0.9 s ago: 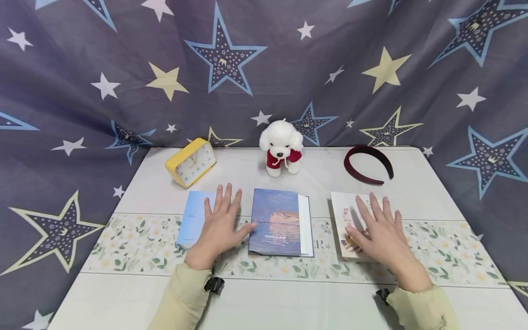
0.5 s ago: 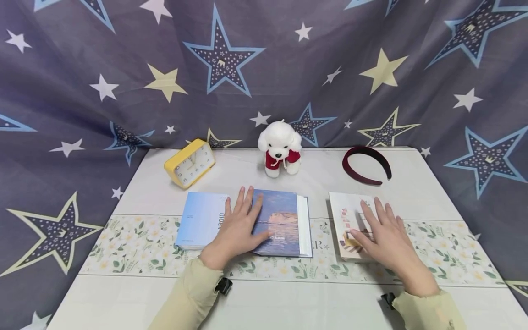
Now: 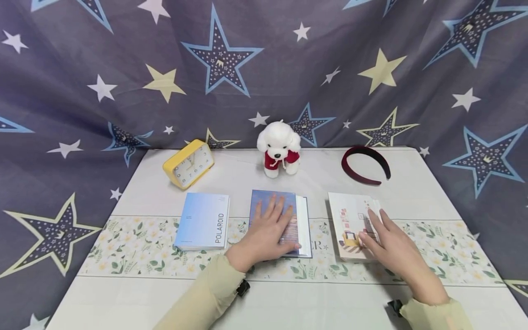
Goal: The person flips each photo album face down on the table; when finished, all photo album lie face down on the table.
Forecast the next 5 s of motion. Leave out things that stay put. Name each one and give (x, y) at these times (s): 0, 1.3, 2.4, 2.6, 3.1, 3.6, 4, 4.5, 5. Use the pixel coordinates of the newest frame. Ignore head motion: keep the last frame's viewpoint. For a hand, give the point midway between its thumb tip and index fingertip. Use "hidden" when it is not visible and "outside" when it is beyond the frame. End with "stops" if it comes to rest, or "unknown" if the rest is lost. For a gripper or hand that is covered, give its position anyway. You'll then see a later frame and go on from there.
left hand: (291, 223) (333, 237) (343, 240) stops
right hand: (358, 222) (366, 231) (381, 232) (383, 232) (389, 231) (393, 230) stops

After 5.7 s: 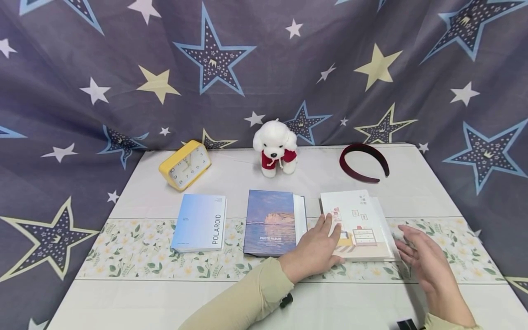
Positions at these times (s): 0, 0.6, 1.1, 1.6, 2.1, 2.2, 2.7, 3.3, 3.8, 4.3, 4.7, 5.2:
white illustrated photo album: (356, 225) (357, 225) (358, 224) (359, 220) (355, 220) (353, 220) (346, 219) (341, 219) (338, 219) (341, 220) (344, 220) (349, 220)
right hand: (396, 225) (391, 226) (393, 221) (389, 219) (378, 221) (376, 222) (361, 225) (348, 234) stops

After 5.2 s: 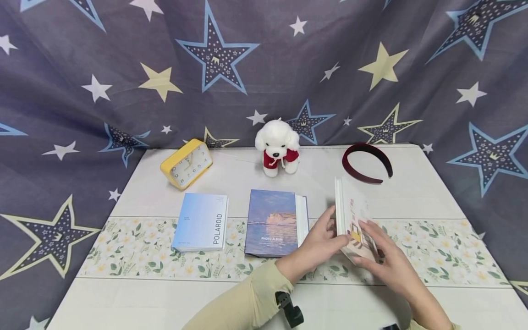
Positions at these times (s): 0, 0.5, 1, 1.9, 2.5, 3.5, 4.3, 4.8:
left hand: (341, 218) (337, 219) (340, 232) (334, 246) (321, 233) (279, 221) (273, 230) (273, 231)
right hand: (350, 239) (356, 239) (356, 242) (358, 246) (350, 244) (322, 240) (298, 240) (294, 241)

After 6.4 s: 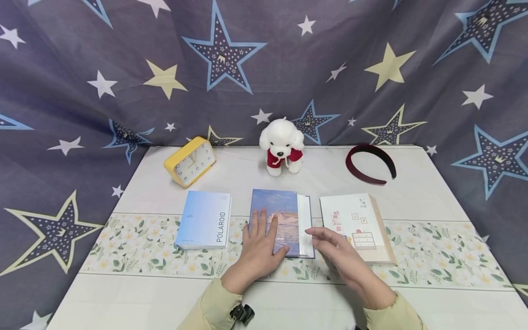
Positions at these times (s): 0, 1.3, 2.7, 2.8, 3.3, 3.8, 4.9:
dark blue seascape photo album: (280, 223) (281, 223) (289, 218) stops
left hand: (276, 230) (277, 230) (286, 229) (287, 227) (285, 222) (286, 220) (277, 217)
right hand: (303, 235) (311, 230) (315, 225) (313, 225) (302, 232) (295, 238) (292, 241)

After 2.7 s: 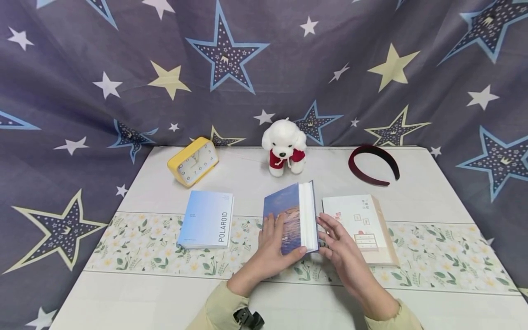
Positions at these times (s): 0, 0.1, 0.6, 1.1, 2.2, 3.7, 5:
left hand: (288, 229) (288, 228) (287, 222) (288, 221) (278, 217) (263, 223) (266, 232)
right hand: (317, 225) (315, 226) (303, 233) (296, 239) stops

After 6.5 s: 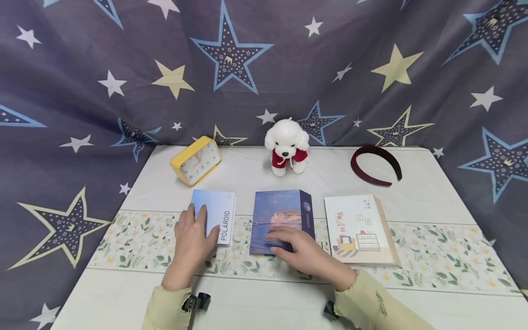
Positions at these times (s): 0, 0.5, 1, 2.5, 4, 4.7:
right hand: (263, 241) (249, 235) (236, 232) (226, 232) (231, 228) (229, 228)

